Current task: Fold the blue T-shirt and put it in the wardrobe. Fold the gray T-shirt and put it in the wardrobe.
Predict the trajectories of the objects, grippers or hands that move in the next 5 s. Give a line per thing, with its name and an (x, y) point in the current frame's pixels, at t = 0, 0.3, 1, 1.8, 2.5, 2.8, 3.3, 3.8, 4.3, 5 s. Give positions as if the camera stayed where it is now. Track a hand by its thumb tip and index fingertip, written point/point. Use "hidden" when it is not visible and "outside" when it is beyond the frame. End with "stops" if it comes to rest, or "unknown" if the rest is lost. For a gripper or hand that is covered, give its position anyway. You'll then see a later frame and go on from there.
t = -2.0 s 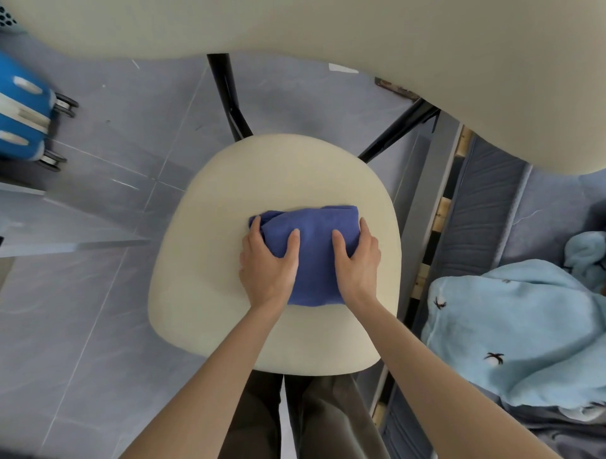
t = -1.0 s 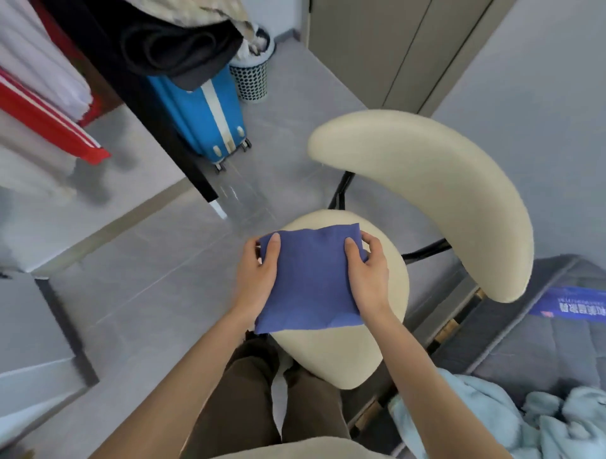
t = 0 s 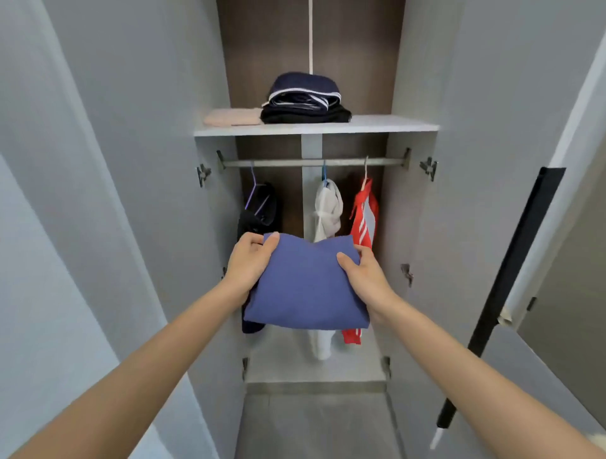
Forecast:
blue T-shirt: (306, 282) (284, 182) (257, 90) (236, 104) (234, 109) (233, 100) (233, 100) (233, 100) (233, 100) hidden
left hand: (276, 230)/(274, 245) (250, 134)/(247, 154) (236, 50)/(234, 57) (219, 81)/(218, 81) (226, 86)/(226, 91) (228, 71)/(227, 65) (245, 88)/(242, 78) (257, 134)/(258, 123) (298, 227)/(303, 214) outside
right hand: (339, 250)/(343, 243) (314, 146)/(319, 141) (280, 70)/(280, 69) (250, 89)/(249, 74) (237, 93)/(238, 89) (244, 74)/(241, 63) (272, 91)/(267, 84) (287, 141)/(283, 136) (340, 240)/(336, 233) outside

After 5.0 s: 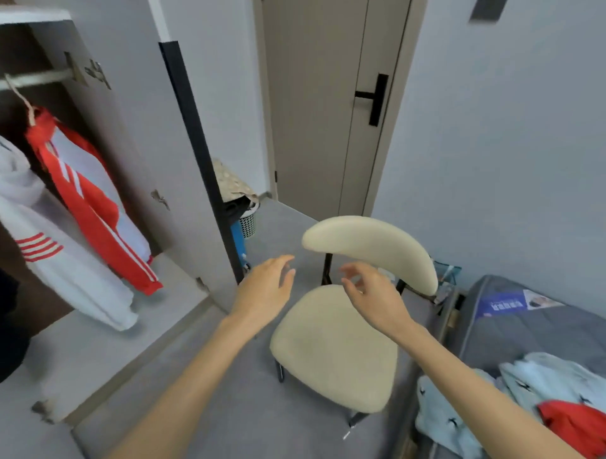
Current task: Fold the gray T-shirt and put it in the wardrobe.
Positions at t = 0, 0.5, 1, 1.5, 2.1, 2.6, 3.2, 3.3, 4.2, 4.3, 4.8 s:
gray printed T-shirt: hidden outside outside outside (573, 393) (400, 295) (291, 279) (282, 280) (303, 280) stops
left hand: (292, 266)/(293, 252) (424, 332)/(431, 323) (518, 389)/(524, 384) (535, 404)/(536, 402) (571, 409)/(563, 383) (395, 288)/(378, 277) (282, 228)/(281, 234) (276, 220)/(273, 227) (264, 221)/(268, 217) (257, 216)/(262, 217) (250, 208)/(255, 213)
right hand: (344, 277)/(340, 269) (474, 378)/(469, 363) outside outside outside (452, 253)/(455, 263) (336, 239)/(334, 235) (320, 257)/(316, 247) (299, 219)/(298, 228) (305, 224)/(304, 235) (356, 230)/(368, 241)

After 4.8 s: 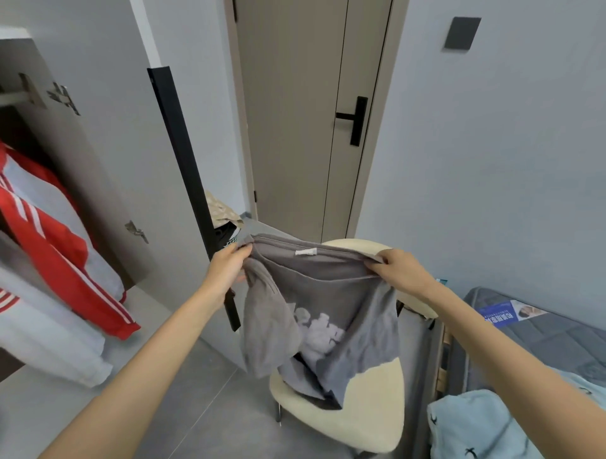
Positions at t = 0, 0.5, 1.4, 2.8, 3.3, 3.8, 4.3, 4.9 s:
gray printed T-shirt: (320, 322) (314, 328) (347, 371) (342, 347) (334, 384) (332, 389) (340, 391) (332, 389)
left hand: (248, 245)/(254, 250) (228, 244)/(235, 237) (236, 211)/(242, 213) (311, 287)/(306, 280) (345, 360)/(342, 345) (347, 364)/(347, 350) (355, 385)/(350, 368) (352, 392)/(349, 373)
right hand: (367, 262)/(383, 275) (382, 260)/(388, 267) (506, 257)/(498, 247) (375, 300)/(376, 295) (371, 356)/(370, 344) (394, 363)/(400, 365) (372, 365)/(372, 368) (383, 357)/(393, 354)

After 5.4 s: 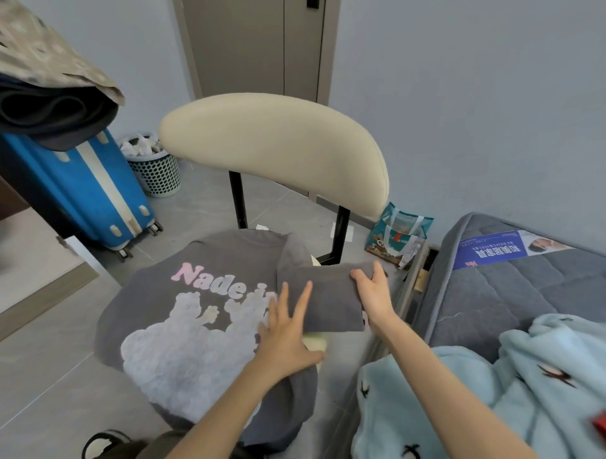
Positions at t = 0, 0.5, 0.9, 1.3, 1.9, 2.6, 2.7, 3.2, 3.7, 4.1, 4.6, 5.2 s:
gray printed T-shirt: (216, 336) (223, 333) (223, 332) (219, 330) (222, 333) (235, 327) (235, 327) (238, 319) (228, 316) (237, 325) stops
left hand: (324, 350)/(307, 280) (374, 322)/(377, 282) (332, 317)/(345, 309) (276, 318)/(276, 320) (328, 324)/(321, 319) (193, 296)/(199, 285) (165, 291)/(167, 280) (146, 264)/(148, 285) (135, 250)/(123, 233) (189, 307)/(194, 294) (184, 299)/(194, 273) (176, 311)/(169, 319)
right hand: (353, 271)/(356, 273) (406, 284)/(411, 285) (357, 263)/(364, 270) (312, 269)/(311, 263) (343, 270)/(343, 273) (244, 287)/(236, 281) (220, 287)/(213, 280) (202, 271)/(200, 269) (203, 274)/(197, 272) (235, 262)/(232, 259) (216, 260)/(220, 252) (248, 269)/(246, 266)

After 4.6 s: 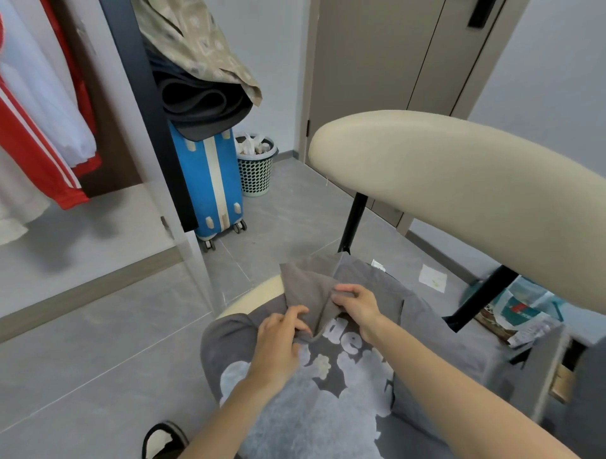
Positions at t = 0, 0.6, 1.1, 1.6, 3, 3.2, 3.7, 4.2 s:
gray printed T-shirt: (331, 377) (336, 377) (324, 373) (322, 368) (340, 347) (354, 349) (344, 358) (336, 378)
left hand: (293, 336)/(310, 309) (284, 350)/(277, 359) (266, 313)/(265, 317) (268, 311)/(247, 306) (333, 274)/(348, 257) (343, 271)/(352, 249) (336, 287)/(346, 247) (320, 290)/(338, 281)
right hand: (330, 296)/(335, 287) (369, 319)/(365, 313) (335, 255)/(339, 269) (329, 267)/(345, 269) (407, 326)/(421, 288) (408, 328)/(417, 297) (415, 322)/(426, 293) (445, 323)/(436, 306)

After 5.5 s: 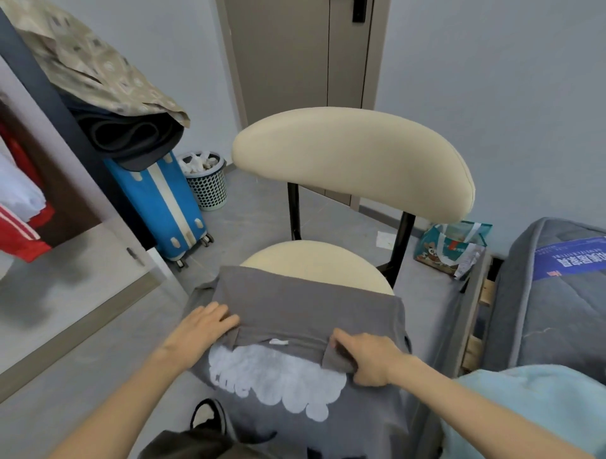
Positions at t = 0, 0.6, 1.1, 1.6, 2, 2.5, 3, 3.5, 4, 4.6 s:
gray printed T-shirt: (298, 352) (298, 352) (301, 349) (296, 314) (296, 324) (301, 359) (299, 359) (297, 355) (298, 355) (310, 361)
left hand: (213, 330)/(239, 318) (241, 304)/(264, 282) (244, 281)/(254, 272) (228, 234)/(237, 223) (219, 259)/(232, 245) (198, 355)/(216, 332) (245, 386)/(246, 360) (286, 326)/(289, 304) (289, 308)/(285, 301) (269, 320)/(261, 342)
right hand: (355, 371)/(335, 344) (358, 315)/(351, 296) (359, 315)/(362, 300) (379, 240)/(375, 233) (389, 264)/(385, 257) (396, 371)/(395, 363) (360, 394)/(358, 371) (334, 428)/(325, 359) (359, 371)/(337, 349) (349, 302)/(367, 294)

